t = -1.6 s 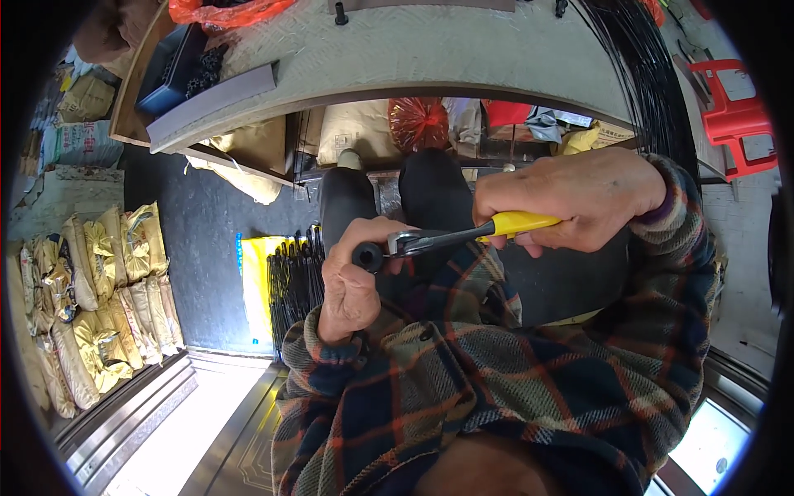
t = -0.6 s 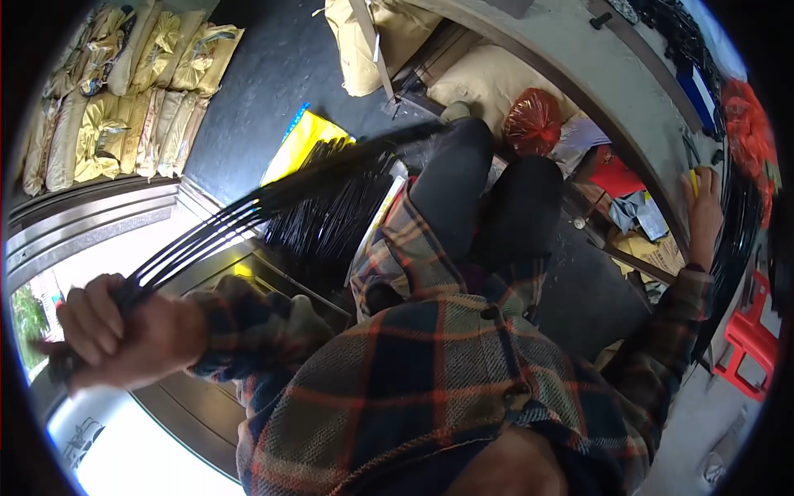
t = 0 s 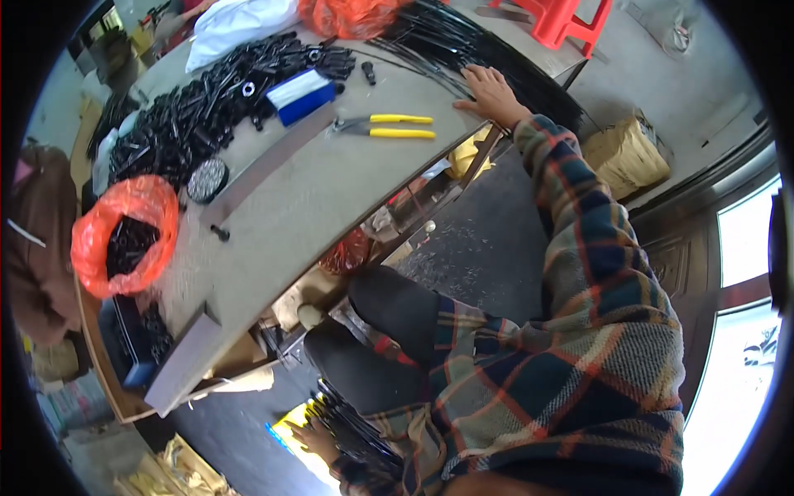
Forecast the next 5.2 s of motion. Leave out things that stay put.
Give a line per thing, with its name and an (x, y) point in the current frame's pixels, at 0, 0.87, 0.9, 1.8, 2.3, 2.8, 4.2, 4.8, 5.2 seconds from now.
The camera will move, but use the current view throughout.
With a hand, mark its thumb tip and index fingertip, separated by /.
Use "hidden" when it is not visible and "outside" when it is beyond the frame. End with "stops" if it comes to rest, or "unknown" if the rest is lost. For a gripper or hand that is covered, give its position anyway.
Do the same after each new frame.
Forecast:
bundle of black umbrella ribs: hidden (442, 72) (442, 73) outside (386, 3) (309, 108) (345, 118) (341, 130) (344, 118)
left hand: (313, 416)/(284, 420) (361, 350)/(345, 342) (361, 351)/(345, 342) (360, 351)/(346, 343) (363, 338)/(358, 332) (274, 47)/(309, 60) (323, 65)/(336, 59) (320, 68)/(328, 68) (326, 71)/(334, 57)
right hand: (456, 99)/(462, 69) (444, 88)/(445, 86) (442, 86)/(444, 84) outside outside (322, 154)/(305, 135) (365, 141)/(363, 141) (356, 158)/(352, 167) (357, 140)/(348, 151)

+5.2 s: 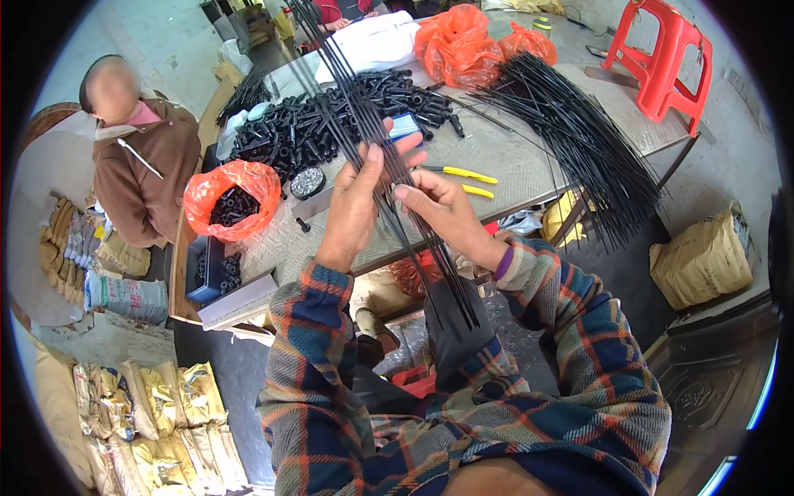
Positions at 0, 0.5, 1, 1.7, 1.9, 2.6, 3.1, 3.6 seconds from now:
bundle of black umbrella ribs: (390, 176) (383, 182) (371, 174) (352, 176) (366, 172) (378, 256) (346, 211) (367, 262)
left hand: (373, 143)/(393, 125) (363, 146)/(401, 138) (382, 147)/(384, 133) (380, 169)/(375, 142) (392, 169)/(387, 139) (352, 207)/(351, 189) (343, 188)/(345, 170) (375, 293)/(361, 230)
right hand: (397, 194)/(392, 200) (400, 197)/(401, 205) (412, 172)/(417, 183) (534, 157)/(534, 151) (545, 158)/(543, 155) (404, 301)/(388, 306) (390, 300)/(379, 305) (391, 312)/(381, 312)

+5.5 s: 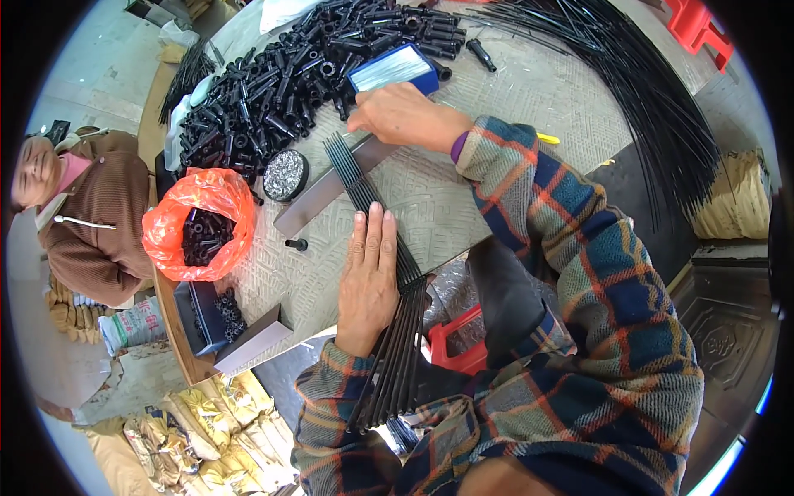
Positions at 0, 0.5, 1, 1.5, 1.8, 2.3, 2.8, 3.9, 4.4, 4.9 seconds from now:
bundle of black umbrella ribs: (407, 273) (407, 277) (409, 274) (409, 274) (412, 275) (417, 291) (423, 293) (420, 299) (418, 294) (405, 261)
thin silver wire: (346, 133) (343, 133) (336, 136) (338, 137) (331, 142) (339, 164) (342, 164) (340, 165) (340, 163) (327, 149)
left hand: (382, 266)/(387, 216) (381, 266)/(386, 217) (384, 266)/(388, 215) (423, 277)/(388, 215) (387, 266)/(396, 214) (440, 300)/(396, 236) (450, 301)/(401, 239) (447, 301)/(396, 240) (446, 299)/(397, 238) (408, 270)/(395, 229)
right hand: (370, 126)/(355, 129) (369, 125)/(351, 128) (358, 124)/(347, 126) (366, 124)/(359, 124) (351, 121)/(348, 118) (391, 70)/(395, 71) (369, 135)/(357, 141) (362, 137)/(355, 135) (357, 134)/(356, 132) (389, 67)/(392, 67)

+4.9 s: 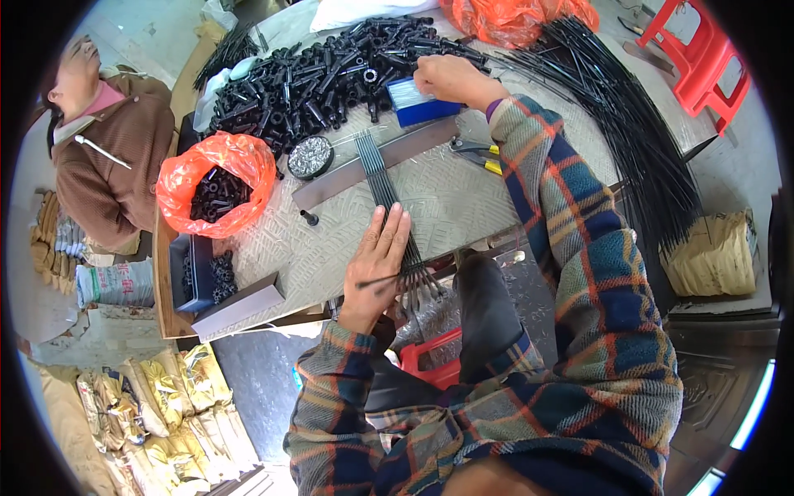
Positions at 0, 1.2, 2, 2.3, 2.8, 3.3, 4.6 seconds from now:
bundle of black umbrella ribs: (408, 248) (412, 279) (416, 289) (418, 296) (426, 283) (586, 418) (430, 413)
thin silver wire: (363, 135) hidden hidden hidden hidden hidden (430, 394)
thin silver wire: hidden (419, 234) (428, 253) (417, 266) hidden hidden (432, 398)
left hand: (408, 258)/(406, 216) (412, 236)/(418, 200) (433, 259)/(430, 221) (441, 280)/(425, 227) (426, 284)/(413, 222) (492, 358)/(477, 342) (405, 426)/(427, 400)
right hand: (427, 84)/(429, 84) (472, 225)/(440, 220) (469, 235)/(464, 237) (453, 254)/(434, 252) (395, 302)/(390, 287) unknown

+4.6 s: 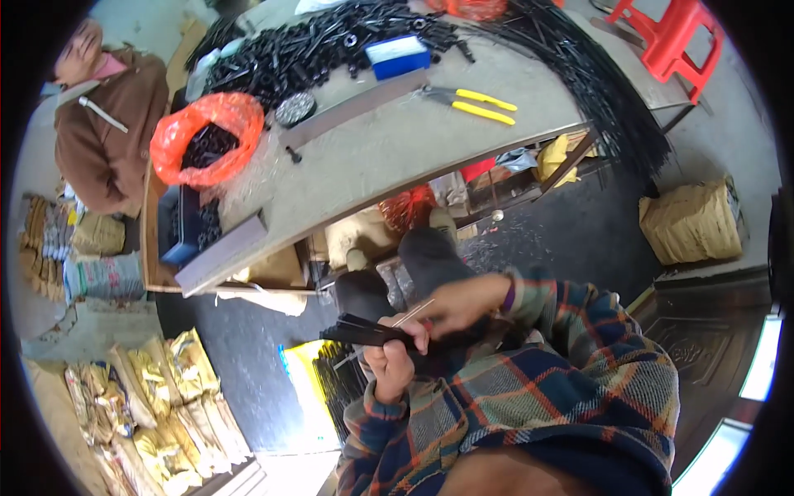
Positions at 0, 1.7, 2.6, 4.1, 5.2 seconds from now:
bundle of black umbrella ribs: (416, 341) hidden (421, 357) (430, 349) (429, 354)
black plastic umbrella runner tube: (465, 51) hidden hidden (374, 254) (371, 262)
thin silver wire: (413, 311) hidden (372, 253) (406, 275) (396, 262)
thin silver wire: (416, 316) hidden (382, 258) (418, 275) (406, 265)
right hand: (425, 332)/(396, 323) (509, 61)/(517, 62) (360, 148)/(353, 132) (357, 262)/(366, 252) (339, 270)/(376, 247)

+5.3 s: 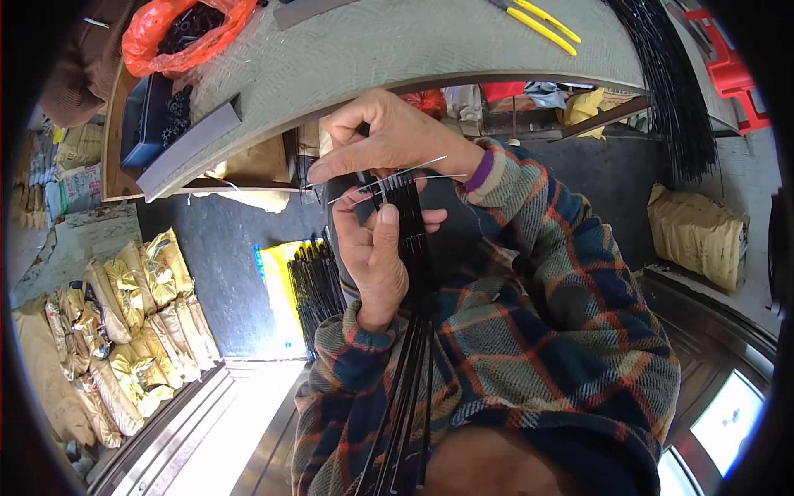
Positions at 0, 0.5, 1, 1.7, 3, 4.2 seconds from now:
black plastic umbrella runner tube: (365, 176) (369, 183) (338, 184) (334, 189) (318, 204) (359, 151)
thin silver wire: (397, 175) (397, 177) (364, 184) (367, 178) (358, 200) (381, 195)
thin silver wire: (409, 182) (410, 183) (379, 187) (378, 184) hidden hidden
left hand: (386, 205)/(371, 187) (384, 208)/(367, 188) (360, 210)/(342, 191) (352, 220)/(328, 199) (323, 232)/(323, 208) (379, 206)/(367, 189)
right hand: (323, 178)/(376, 152) (332, 184)/(380, 160) (410, 166)/(390, 148) (368, 225)/(358, 209) (359, 239)/(356, 218) (322, 158)/(284, 117)

